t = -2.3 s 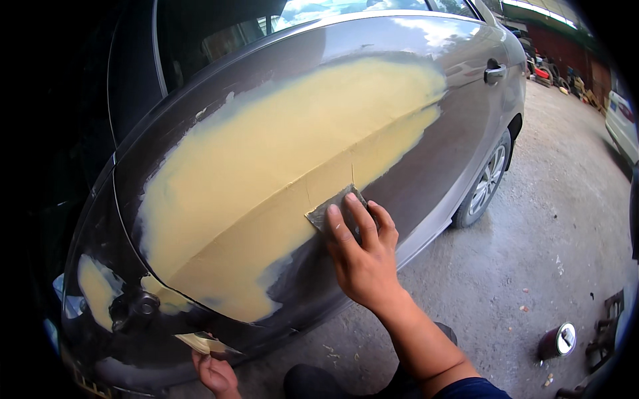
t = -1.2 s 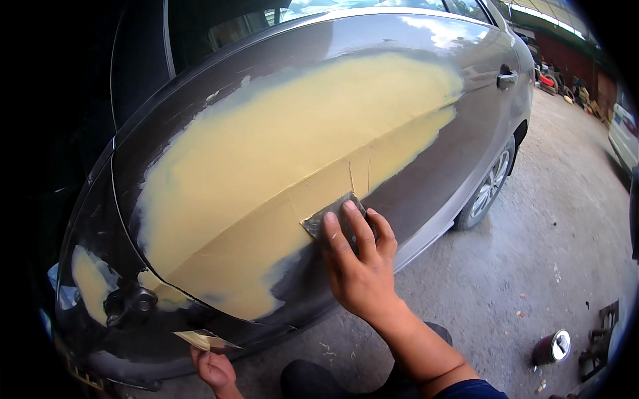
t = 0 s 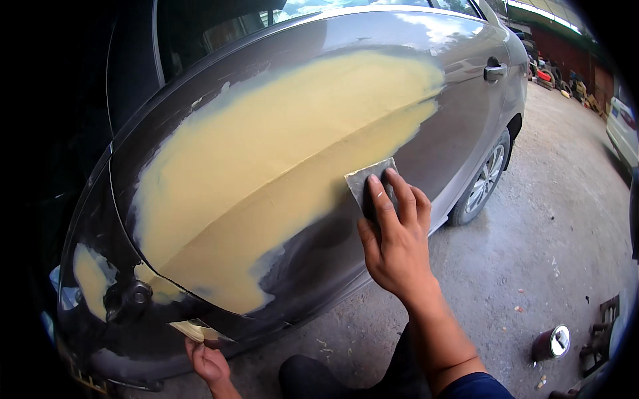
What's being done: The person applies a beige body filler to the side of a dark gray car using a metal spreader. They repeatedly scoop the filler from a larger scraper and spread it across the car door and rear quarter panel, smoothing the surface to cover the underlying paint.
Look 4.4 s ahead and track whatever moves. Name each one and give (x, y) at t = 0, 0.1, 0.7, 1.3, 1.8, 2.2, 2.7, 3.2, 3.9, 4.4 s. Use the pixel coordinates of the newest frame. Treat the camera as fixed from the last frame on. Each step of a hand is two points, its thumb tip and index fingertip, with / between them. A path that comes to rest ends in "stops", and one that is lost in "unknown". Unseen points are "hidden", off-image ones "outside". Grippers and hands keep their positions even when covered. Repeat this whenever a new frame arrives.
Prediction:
small metal spreader: (374, 186) (367, 172) (340, 321) (377, 283) (383, 265) (384, 161) (359, 153) (383, 160) (371, 150) (360, 198)
larger scraper loaded with beige filler: (201, 331) (203, 335) (299, 309) (305, 285) (308, 284) (318, 329) (324, 345) (326, 343) (326, 341) (330, 340)
left hand: (199, 348)/(192, 328) (202, 349)/(196, 331) (298, 338)/(289, 305) (307, 322)/(301, 290) (307, 325)/(297, 294) (312, 352)/(310, 327) (316, 366)/(316, 344) (319, 364)/(320, 341) (319, 362)/(319, 341) (323, 361)/(325, 338)
right hand: (367, 223)/(371, 181) (363, 215)/(365, 173) (369, 352)/(349, 328) (395, 315)/(383, 297) (396, 295)/(389, 275) (383, 200)/(384, 159) (362, 191)/(355, 154) (382, 198)/(380, 160) (374, 192)/(370, 154) (366, 231)/(356, 199)

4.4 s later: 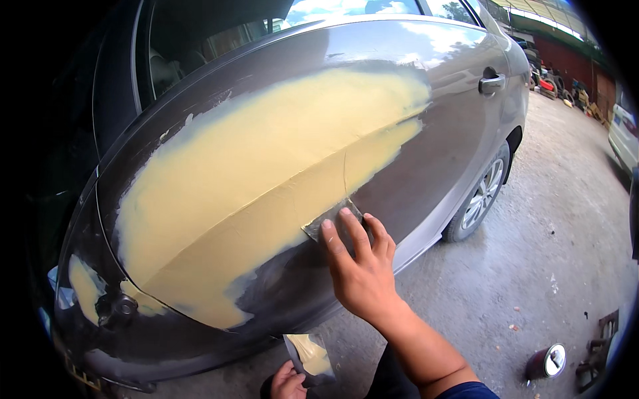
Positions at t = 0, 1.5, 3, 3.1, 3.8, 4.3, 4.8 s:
small metal spreader: (334, 224) (344, 215) (407, 139) (403, 136) (408, 149) (413, 147) (418, 144)
larger scraper loaded with beige filler: (310, 358) (314, 361) (316, 360) (315, 361) (321, 357) stops
left hand: (302, 377)/(305, 356) (305, 380)/(307, 360) (308, 379)/(309, 360) (307, 379)/(308, 360) (312, 377)/(315, 356) stops
right hand: (342, 258)/(329, 226) (350, 251)/(340, 217) (404, 179)/(403, 140) (403, 175)/(401, 137) (410, 180)/(407, 148) unknown

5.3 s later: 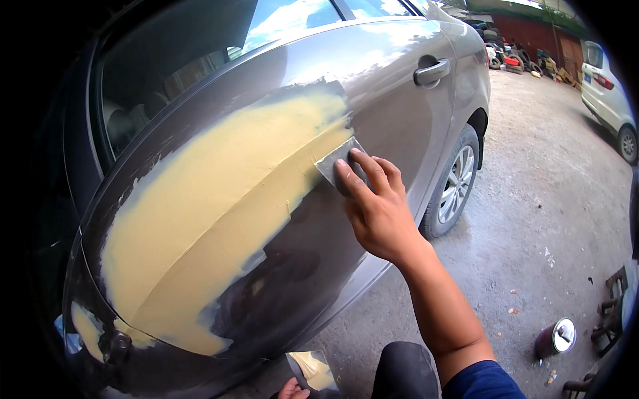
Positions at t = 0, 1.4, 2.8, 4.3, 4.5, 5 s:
small metal spreader: (341, 165) (292, 184) (272, 228) (281, 244) (290, 263) (305, 212)
larger scraper loaded with beige filler: (313, 372) (314, 374) (240, 355) (237, 362) stops
left hand: (307, 391)/(305, 372) (307, 390)/(308, 373) (245, 383)/(227, 347) (242, 389)/(225, 355) (241, 389)/(224, 355) (245, 388)/(230, 354)
right hand: (351, 199)/(340, 165) (305, 226)/(289, 190) (289, 263)/(266, 231) (296, 272)/(274, 245) (308, 286)/(286, 261) (316, 246)/(298, 212)

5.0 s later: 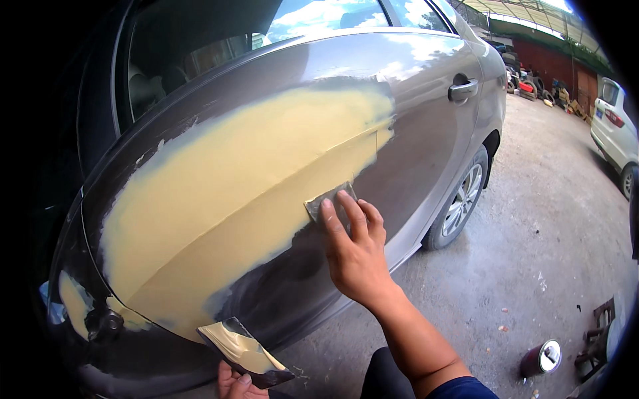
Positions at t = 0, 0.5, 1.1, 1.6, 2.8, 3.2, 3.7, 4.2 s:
small metal spreader: (332, 205) (392, 139) (401, 153) (367, 236) (347, 360) (284, 367) (323, 316) (287, 346)
larger scraper loaded with beige filler: (245, 353) (250, 352) (260, 348) (272, 338) (316, 338) (293, 370) (266, 354) (267, 344)
left hand: (247, 383)/(233, 345) (250, 379)/(240, 344) (260, 376)/(251, 340) (273, 369)/(262, 329) (297, 373)/(296, 352) (280, 376)/(285, 358) (257, 374)/(256, 351) (264, 374)/(261, 351)
right hand: (338, 241)/(327, 205) (382, 177)/(387, 141) (396, 187)/(396, 152) (378, 274)/(368, 240) (346, 350)/(341, 317) (324, 382)/(291, 378) (331, 349)/(322, 325) (305, 375)/(284, 357)

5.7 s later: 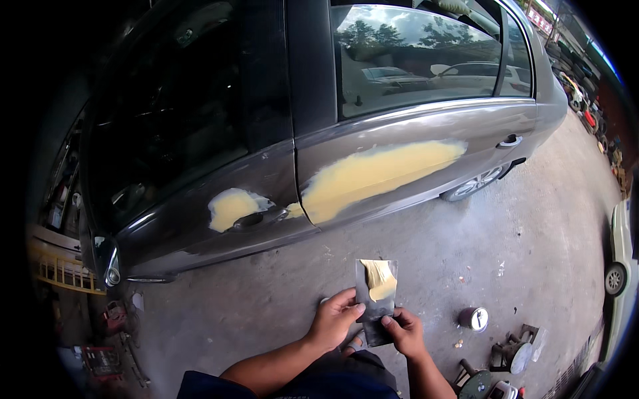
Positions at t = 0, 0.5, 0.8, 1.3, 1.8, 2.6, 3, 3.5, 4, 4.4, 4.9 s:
small metal spreader: (377, 331) (401, 337) (401, 337) (393, 343) (399, 352) (351, 367) (346, 357) (356, 353) (348, 327) (334, 336) (284, 356)
larger scraper loaded with beige filler: (376, 288) (409, 292) (411, 291) (402, 299) (405, 310) (364, 329) (355, 319) (359, 314) (326, 304) (276, 294) (261, 336)
left hand: (363, 307)/(368, 291) (279, 258)/(279, 260) (269, 240)/(262, 226) (274, 230)/(263, 218) (277, 242)/(266, 232) (274, 230)/(265, 216) (274, 232)/(263, 218) (275, 241)/(264, 227) (317, 320)/(318, 311) (267, 319)/(273, 291) (245, 339)/(254, 330)
right hand: (385, 319)/(381, 314) (411, 326)/(409, 324) (412, 326)/(411, 325) (404, 334)/(404, 332) (408, 342)/(407, 341) (362, 358)/(361, 357) (355, 349)/(355, 348) (363, 343)/(363, 343) (346, 330)/(348, 325) (342, 348)/(360, 317) (293, 369)/(305, 334)

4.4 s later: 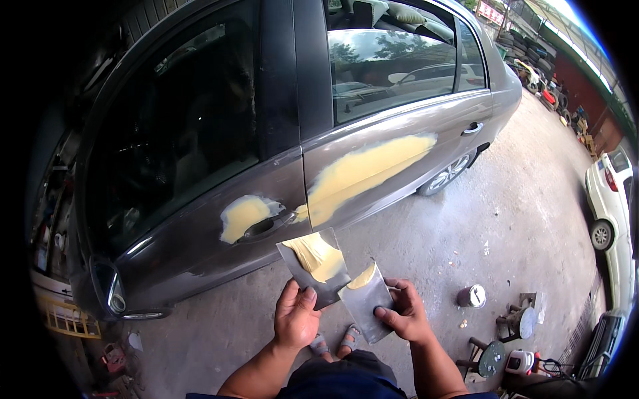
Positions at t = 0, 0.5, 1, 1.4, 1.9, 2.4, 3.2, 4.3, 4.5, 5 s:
small metal spreader: (368, 302) (344, 311) (333, 292) (307, 316) (364, 300) (361, 261) (321, 216) (314, 211) stops
larger scraper loaded with beige filler: (316, 267) (311, 307) (290, 323) (277, 309) (277, 300) (267, 271) (277, 267) (289, 281) stops
left hand: (311, 293)/(312, 266) (293, 318)/(303, 304) (269, 333)/(277, 312) (266, 329)/(272, 306) (262, 309)/(267, 297) (253, 277)/(258, 268) (271, 276)/(272, 263) (281, 288)/(284, 278) (283, 288)/(286, 279) unknown
right hand: (378, 310)/(386, 280) (354, 321)/(361, 279) (344, 325)/(335, 303) (315, 341)/(300, 327) (366, 319)/(365, 301) (359, 278)/(361, 261) (322, 232)/(316, 218) (316, 225)/(306, 213) stops

